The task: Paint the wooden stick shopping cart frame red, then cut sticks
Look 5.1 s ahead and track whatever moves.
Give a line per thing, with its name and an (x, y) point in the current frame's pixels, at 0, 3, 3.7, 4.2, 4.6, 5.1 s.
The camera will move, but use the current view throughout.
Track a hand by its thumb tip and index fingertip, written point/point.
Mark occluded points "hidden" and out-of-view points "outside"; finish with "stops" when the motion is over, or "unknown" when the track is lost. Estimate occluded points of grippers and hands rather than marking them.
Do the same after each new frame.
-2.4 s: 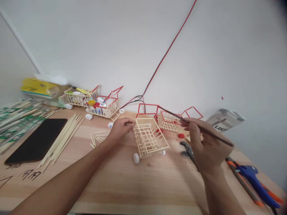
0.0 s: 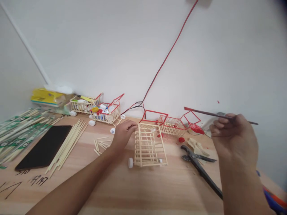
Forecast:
wooden stick shopping cart with red handle: (149, 143) (156, 148) (151, 139) stops
thin dark paintbrush: (221, 116) (215, 145) (173, 124) (169, 122) (171, 123) (176, 123)
left hand: (136, 127)/(139, 129) (139, 142)/(138, 145) (135, 130)/(136, 131) stops
right hand: (230, 115)/(230, 119) (224, 142)/(211, 142) (177, 121)/(171, 125) (172, 120)/(166, 122) (174, 120)/(167, 121) (178, 122)/(171, 124)

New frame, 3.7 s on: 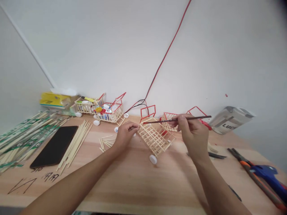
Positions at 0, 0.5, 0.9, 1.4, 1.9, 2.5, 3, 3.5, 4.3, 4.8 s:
thin dark paintbrush: (177, 120) (172, 119) (174, 119) (180, 119) (176, 126) (179, 121) (180, 120) (177, 121) stops
right hand: (180, 117)/(174, 121) (176, 116)/(169, 118) (177, 116)/(170, 118) (181, 118)/(175, 120) (174, 125)/(169, 124) (182, 119)/(175, 120) (184, 118)/(177, 119) (180, 118)/(174, 122) stops

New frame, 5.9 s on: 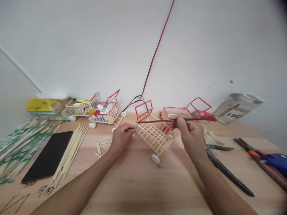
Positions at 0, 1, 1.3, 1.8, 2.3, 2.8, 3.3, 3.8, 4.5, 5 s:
thin dark paintbrush: (172, 121) (174, 121) (173, 120) (182, 116) (182, 118) (182, 118) (197, 118) (211, 122) (201, 134) (216, 121)
right hand: (178, 118)/(171, 118) (179, 118)/(172, 120) (178, 118)/(171, 119) (185, 113)/(178, 115) (183, 117)/(177, 117) (183, 117)/(177, 118) (195, 115)/(188, 118) (209, 120)/(200, 120) (199, 135)/(192, 133) unknown

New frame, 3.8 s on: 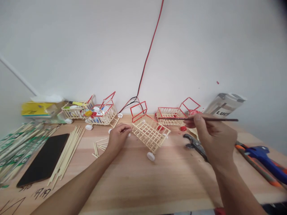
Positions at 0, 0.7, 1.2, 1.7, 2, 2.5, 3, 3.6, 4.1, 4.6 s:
thin dark paintbrush: (197, 119) (189, 130) (204, 119) (213, 113) (219, 113) (226, 115) (236, 117) (176, 108) stops
right hand: (195, 117)/(188, 118) (187, 131)/(181, 129) unknown

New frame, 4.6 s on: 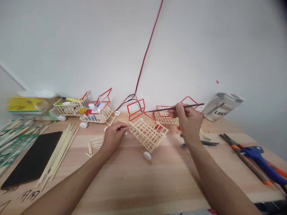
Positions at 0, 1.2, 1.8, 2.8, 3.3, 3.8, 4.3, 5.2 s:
thin dark paintbrush: (174, 108) (180, 110) (193, 117) (209, 123) (211, 123) (214, 125) (219, 126) (212, 124)
right hand: (179, 104)/(173, 106) (182, 106)/(176, 110) (193, 114)/(187, 116) (205, 120)/(200, 123) (208, 120)/(203, 123) (213, 121)/(206, 124) (217, 123)/(210, 126) (214, 119)/(207, 124)

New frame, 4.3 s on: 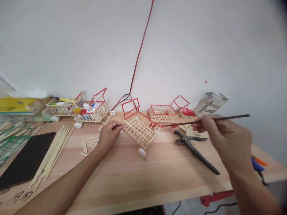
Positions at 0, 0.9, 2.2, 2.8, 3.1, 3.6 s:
thin dark paintbrush: (204, 121) (198, 120) (208, 138) (200, 126) (209, 145) (206, 142)
right hand: (202, 118)/(197, 122) (200, 115)/(195, 119) (200, 137)/(192, 137) (202, 123)/(195, 125) (200, 141)/(192, 143) (202, 140)/(193, 142)

